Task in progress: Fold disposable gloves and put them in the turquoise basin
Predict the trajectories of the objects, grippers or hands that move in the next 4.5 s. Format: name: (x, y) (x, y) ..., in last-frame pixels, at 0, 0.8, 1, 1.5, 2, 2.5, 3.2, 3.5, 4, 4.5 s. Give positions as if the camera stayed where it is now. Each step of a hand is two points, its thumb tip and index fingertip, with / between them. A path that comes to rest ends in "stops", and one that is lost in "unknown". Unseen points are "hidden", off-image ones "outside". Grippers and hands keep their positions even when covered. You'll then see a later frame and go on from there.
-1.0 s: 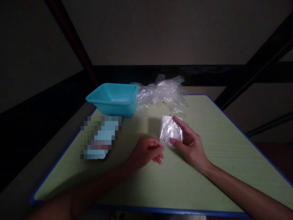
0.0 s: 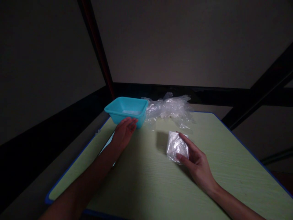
folded clear plastic glove: (177, 147) (177, 148) (177, 148) (180, 145) (209, 125) (207, 125) (202, 122) (199, 123) (186, 126) (167, 130)
turquoise basin: (128, 111) (127, 111) (127, 110) (136, 110) (154, 135) (160, 143) (162, 145) stops
left hand: (132, 120)/(130, 119) (133, 118)/(129, 119) (130, 117)/(130, 118) (142, 121)/(139, 122) (170, 161)/(166, 155) (179, 173)/(178, 173) (182, 171)/(179, 168) (181, 170)/(179, 166) (180, 168)/(177, 167) (180, 165)/(178, 166)
right hand: (177, 152)/(178, 133) (176, 153)/(177, 134) (176, 153)/(177, 134) (179, 150)/(181, 132) (211, 128)/(218, 114) (207, 126)/(211, 115) (201, 124)/(204, 111) (198, 123)/(204, 107) (184, 125)/(194, 104) (169, 130)/(169, 109)

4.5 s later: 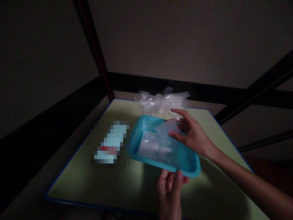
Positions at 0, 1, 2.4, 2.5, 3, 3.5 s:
folded clear plastic glove: (168, 131) (149, 139) stops
right hand: (171, 132)/(172, 110) (151, 145)/(146, 137) (147, 151)/(143, 148) (149, 151)/(143, 148) (157, 155)/(150, 155) (157, 155)/(148, 154)

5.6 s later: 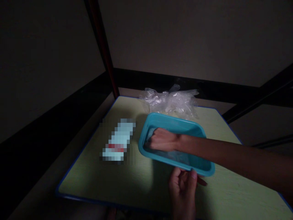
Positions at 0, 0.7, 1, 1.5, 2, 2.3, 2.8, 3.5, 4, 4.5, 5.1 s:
folded clear plastic glove: hidden (155, 139) (154, 138) (155, 139) (157, 140) (157, 140) (158, 140) (158, 128) (131, 101) (129, 101) (128, 103)
turquoise basin: (175, 144) (176, 145) (175, 144) (175, 144) (176, 144) (176, 144) (177, 143) (171, 134) (135, 99) (132, 100) (132, 101)
left hand: (197, 166)/(195, 169) (196, 167)/(194, 169) (196, 167)/(195, 169) (197, 167)/(194, 169) (197, 166)/(194, 168) (196, 166)/(193, 168) (196, 166)/(194, 167) (171, 150)/(170, 156) (140, 110)/(140, 116) (140, 106)/(142, 111) (140, 105)/(144, 110)

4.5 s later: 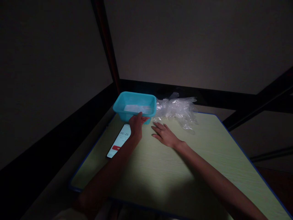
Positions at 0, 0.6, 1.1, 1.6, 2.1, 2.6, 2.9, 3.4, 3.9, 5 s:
white latex glove: hidden hidden hidden hidden hidden hidden hidden hidden (183, 117) (204, 125)
bunch of loose clear plastic gloves: (175, 109) (175, 109) (175, 109) (175, 109) (173, 109) (179, 106) (179, 109) (187, 107) (191, 112) (191, 112)
left hand: (141, 112)/(143, 117) (141, 112)/(145, 116) (142, 111)/(145, 115) (141, 111)/(144, 115) (141, 113)/(145, 116) (146, 125)/(148, 128) (146, 132)/(147, 133) (170, 138)/(172, 141) (174, 128)/(174, 116) (166, 133)/(168, 133)
right hand: (152, 136)/(151, 128) (156, 136)/(155, 127) (174, 132)/(173, 125) (183, 125)/(181, 123) (178, 117)/(178, 111) (193, 104)/(191, 109) (194, 113)/(194, 117) (188, 125)/(182, 123) (187, 109)/(187, 108) (225, 107)/(226, 111)

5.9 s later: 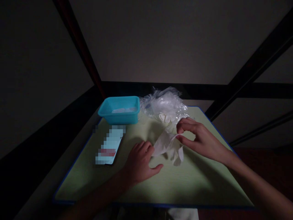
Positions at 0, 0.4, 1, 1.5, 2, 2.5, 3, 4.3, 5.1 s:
white latex glove: (169, 144) (182, 152) (173, 147) (174, 135) (163, 129) (163, 124) (165, 119) (167, 153) (159, 150)
left hand: (159, 163)/(153, 156) (165, 141)/(166, 147) (171, 131)/(171, 134) (160, 134)/(161, 136) (144, 124)/(145, 125) (144, 117)/(143, 118) (146, 108)/(143, 114) (147, 124)/(143, 130) (152, 149)/(155, 149)
right hand: (176, 135)/(178, 139) (173, 141)/(186, 141) (174, 136)/(186, 136) (175, 120)/(193, 123) (183, 123)/(193, 123) (183, 113)/(190, 115) (187, 109)/(190, 113) (188, 140)/(192, 141) (168, 153)/(172, 157)

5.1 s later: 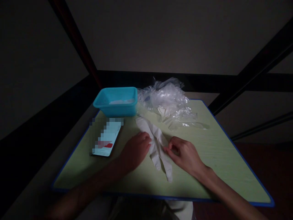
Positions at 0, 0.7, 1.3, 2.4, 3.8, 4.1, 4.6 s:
white latex glove: (156, 144) (157, 141) (161, 146) (158, 148) stops
left hand: (149, 143)/(152, 143) (154, 173)/(156, 160) (147, 170)/(150, 166) (146, 177)/(146, 180) (151, 120)/(156, 121) (159, 124)/(161, 126) (158, 123)/(158, 127)
right hand: (165, 147)/(169, 151) (170, 145)/(177, 150) (175, 152)/(180, 155) (169, 140)/(171, 140) (176, 148)/(176, 143) (174, 156)/(175, 145) (174, 166)/(177, 149)

